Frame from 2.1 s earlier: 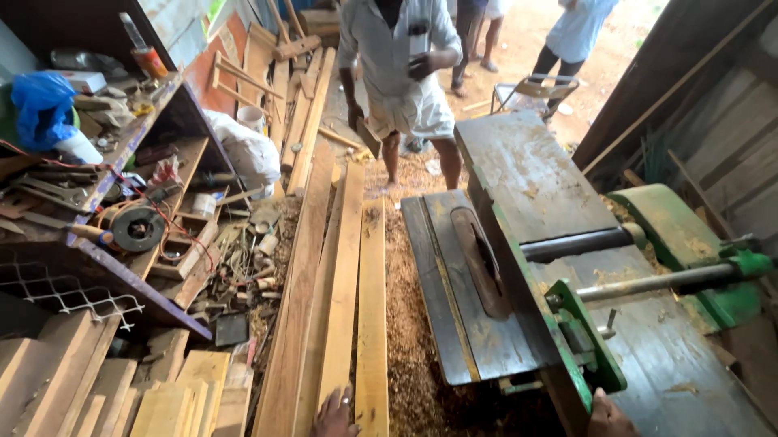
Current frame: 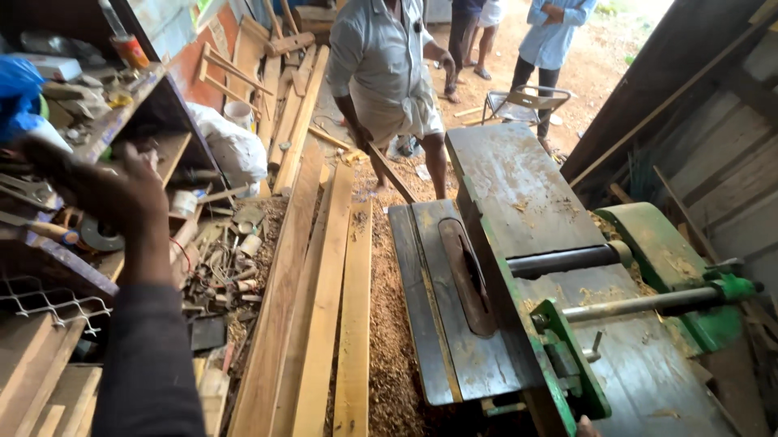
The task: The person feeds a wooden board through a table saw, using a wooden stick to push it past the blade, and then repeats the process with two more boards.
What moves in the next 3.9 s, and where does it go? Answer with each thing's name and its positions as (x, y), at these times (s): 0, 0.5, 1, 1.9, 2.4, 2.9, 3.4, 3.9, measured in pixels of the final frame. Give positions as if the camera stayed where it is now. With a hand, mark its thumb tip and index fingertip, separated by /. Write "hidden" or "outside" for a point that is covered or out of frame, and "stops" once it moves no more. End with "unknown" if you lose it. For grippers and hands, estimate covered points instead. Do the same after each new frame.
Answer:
narrow wooden board: (385, 169) (385, 169) (385, 169) (385, 169) (385, 169) (385, 169) (393, 165) (408, 219)
short wooden push stick: hidden hidden hidden outside (329, 390) hidden hidden hidden

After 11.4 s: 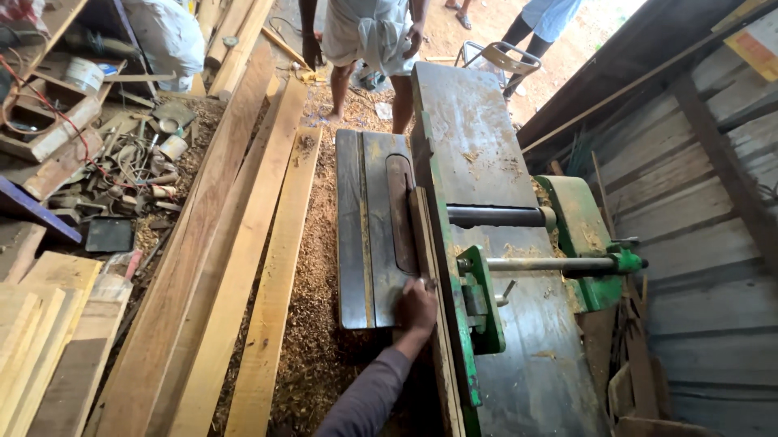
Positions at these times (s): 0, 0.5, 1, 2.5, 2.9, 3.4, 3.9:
narrow wooden board: (436, 310) (436, 297) (435, 277) (420, 212) (424, 212) (420, 203) (419, 185)
short wooden push stick: (429, 284) (433, 307) (431, 284) (428, 286) (430, 266) (426, 247) (418, 226)
left hand: (428, 287)/(427, 291) (438, 302)/(431, 306) (434, 283)/(428, 284) (427, 287)/(427, 286) (432, 263)/(422, 266) (427, 245)/(423, 249) (429, 232)/(420, 225)

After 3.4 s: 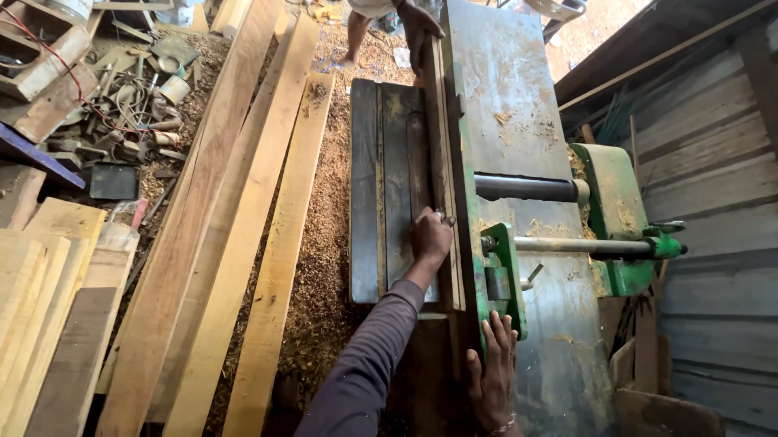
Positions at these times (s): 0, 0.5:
narrow wooden board: (444, 170) (444, 148)
short wooden push stick: (446, 220) (438, 193)
left hand: (448, 217)/(443, 221) (450, 201)/(440, 192)

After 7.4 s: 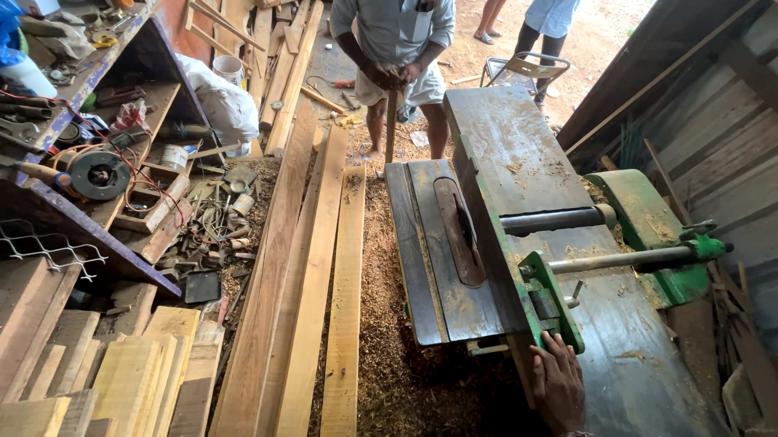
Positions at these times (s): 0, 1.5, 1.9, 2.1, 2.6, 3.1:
narrow wooden board: (391, 119) (391, 119) (391, 119) (391, 119) (391, 119) (441, 198)
short wooden push stick: hidden hidden hidden hidden (334, 434) (416, 280)
right hand: (537, 358)/(534, 347) (539, 358)/(536, 346) (530, 356)/(528, 344) (530, 362)/(530, 348) (504, 409)/(507, 389) (499, 385)/(488, 386)

